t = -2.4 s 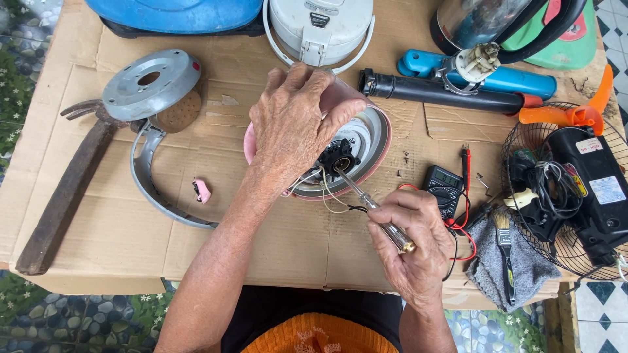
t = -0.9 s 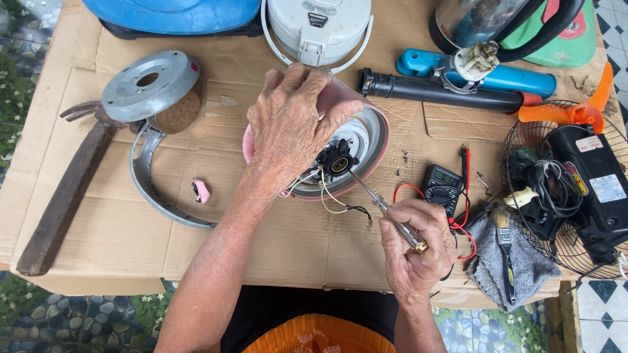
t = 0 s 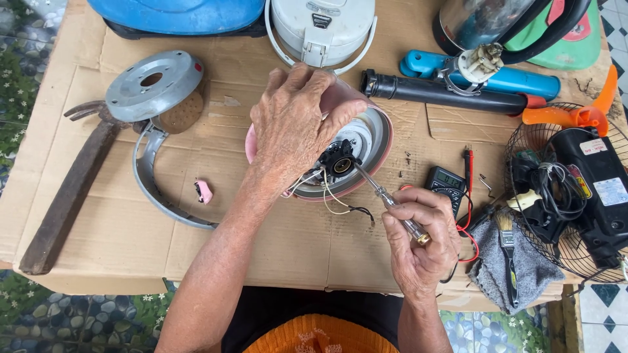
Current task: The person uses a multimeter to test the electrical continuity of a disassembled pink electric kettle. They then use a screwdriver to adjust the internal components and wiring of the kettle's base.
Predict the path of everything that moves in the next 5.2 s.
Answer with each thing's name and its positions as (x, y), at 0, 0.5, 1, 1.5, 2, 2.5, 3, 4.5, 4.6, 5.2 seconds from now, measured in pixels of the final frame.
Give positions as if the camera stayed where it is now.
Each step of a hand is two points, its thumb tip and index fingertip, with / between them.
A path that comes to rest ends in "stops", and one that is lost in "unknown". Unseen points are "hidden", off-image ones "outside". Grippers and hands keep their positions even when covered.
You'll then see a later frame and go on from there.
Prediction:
clear-handled tester screwdriver: (391, 203) (392, 200) (393, 206) (392, 198) (385, 197) (383, 209) (371, 211) (383, 216) (381, 214) (388, 205)
right hand: (382, 215)/(394, 210) (385, 213)/(400, 209) (389, 214)/(409, 219) (391, 208)/(416, 211) (376, 209)/(410, 199) (373, 222)/(390, 214) (361, 226)/(377, 219) (375, 232)/(389, 225) (372, 230)/(387, 225) (387, 217)/(401, 210)

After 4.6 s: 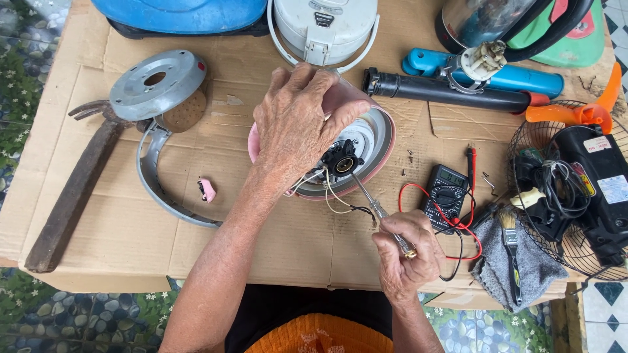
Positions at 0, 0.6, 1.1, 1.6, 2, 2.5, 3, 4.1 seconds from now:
clear-handled tester screwdriver: (383, 215) (390, 205) (391, 203) (394, 191) (390, 201) (383, 207) (375, 217) (385, 213)
right hand: (374, 231)/(389, 225) (389, 218)/(402, 210) (388, 216)/(403, 208) (389, 199)/(415, 198) (384, 207)/(410, 206) (374, 215)/(398, 212) (368, 223)/(383, 226) (379, 224)/(397, 223)

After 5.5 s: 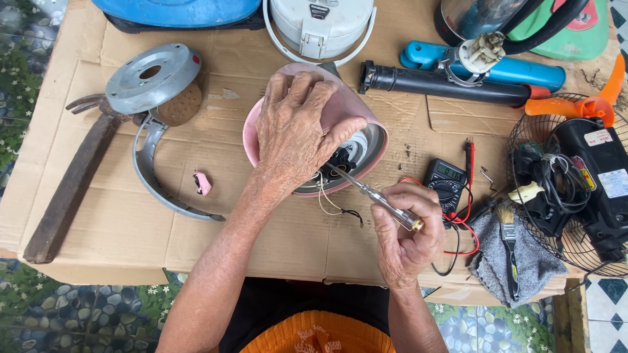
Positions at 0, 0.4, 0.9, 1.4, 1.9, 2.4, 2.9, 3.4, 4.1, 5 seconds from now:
pink electric kettle body: (318, 128) (318, 128) (320, 123) (326, 110) (320, 110) (322, 111) (320, 111) (320, 112) (321, 110) (318, 124)
clear-handled tester screwdriver: (376, 197) (372, 191) (430, 211) (388, 196) (343, 186) (348, 184) (361, 181) (357, 170) (405, 182) (343, 214)
left hand: (364, 122)/(335, 88) (365, 130)/(341, 93) (366, 88)/(336, 65) (359, 54)/(327, 55) (351, 51)/(319, 54) (350, 51)/(319, 55) (351, 54)/(321, 53) (351, 55)/(321, 52) (351, 51)/(321, 53) (351, 96)/(324, 73)
right hand: (372, 205)/(396, 201) (366, 200)/(386, 193) (461, 216)/(472, 211) (382, 205)/(402, 200) (334, 202)/(351, 196) (339, 198)/(357, 192) (350, 191)/(365, 187) (351, 183)/(367, 179) (412, 192)/(436, 189) (351, 230)/(364, 219)

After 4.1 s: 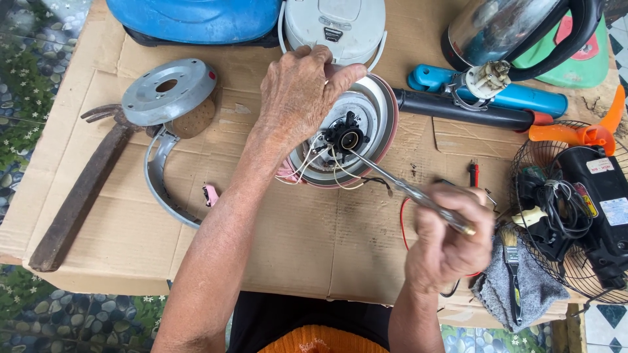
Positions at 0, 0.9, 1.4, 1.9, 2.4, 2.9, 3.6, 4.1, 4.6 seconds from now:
pink electric kettle body: (332, 124) (329, 136) (329, 137) (315, 132) (312, 130) (309, 129) stops
clear-handled tester screwdriver: (411, 192) (348, 225) (406, 228) (383, 201) (382, 198) (368, 215) (357, 209) (353, 209) (361, 201)
left hand: (362, 71)/(332, 71) (361, 111)/(335, 90) (356, 115)/(336, 87) (313, 102)/(300, 74) (307, 102)/(295, 74) (301, 93)/(286, 71) (299, 88)/(284, 67) (299, 87)/(284, 68) (296, 81)/(282, 64)
right hand: (418, 202)/(441, 199) (355, 241)/(369, 229) (409, 239)/(423, 230) (393, 220)/(411, 215) (389, 213)/(409, 214) (369, 229)/(385, 226) (358, 223)/(369, 221) (352, 224)/(368, 217) (368, 220)/(378, 207)

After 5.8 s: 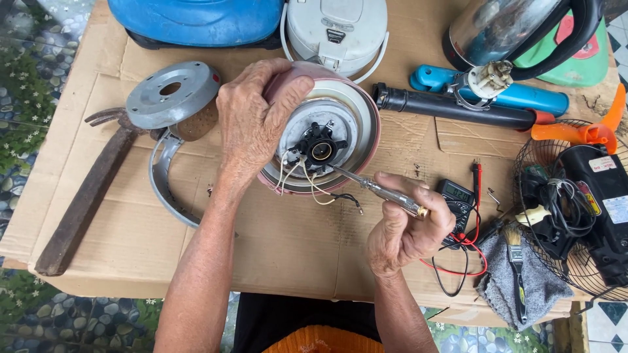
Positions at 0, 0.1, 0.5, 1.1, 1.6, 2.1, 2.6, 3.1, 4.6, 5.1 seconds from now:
clear-handled tester screwdriver: (378, 189) (377, 196) (368, 194) (368, 194) (369, 197) (358, 210) (367, 201) (399, 182) (386, 178) (398, 186)
right hand: (394, 204)/(420, 194) (391, 209)/(417, 197) (378, 206)/(400, 196) (378, 208)/(401, 198) (377, 213)/(404, 209) (355, 227)/(380, 226) (368, 219)/(391, 217) (411, 201)/(441, 197) (395, 191)/(417, 186) (411, 203)/(433, 196)

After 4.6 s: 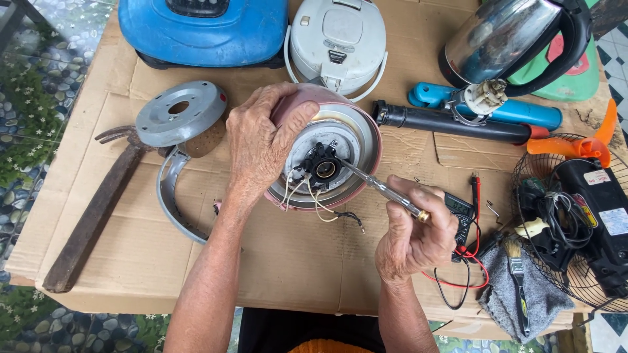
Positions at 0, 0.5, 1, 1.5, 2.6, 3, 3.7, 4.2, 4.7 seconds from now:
pink electric kettle body: (319, 145) (319, 146) (320, 146) (320, 148) (308, 150) (310, 152) (335, 159) stops
clear-handled tester screwdriver: (383, 188) (394, 196) (390, 193) (381, 195) (352, 219) (356, 217) (403, 212) (422, 226) (415, 215)
left hand: (318, 105)/(300, 92) (318, 108)/(301, 93) (317, 111)/(299, 93) (319, 118)/(300, 98) (300, 138)/(281, 106) (304, 137)/(283, 106) (375, 142)/(343, 114) stops
right hand: (392, 200)/(412, 196) (407, 212)/(428, 205) (404, 208)/(423, 205) (390, 208)/(411, 205) (353, 248)/(368, 242) (358, 245)/(376, 240) (402, 227)/(424, 219) (436, 248)/(462, 240) (421, 232)/(445, 228)

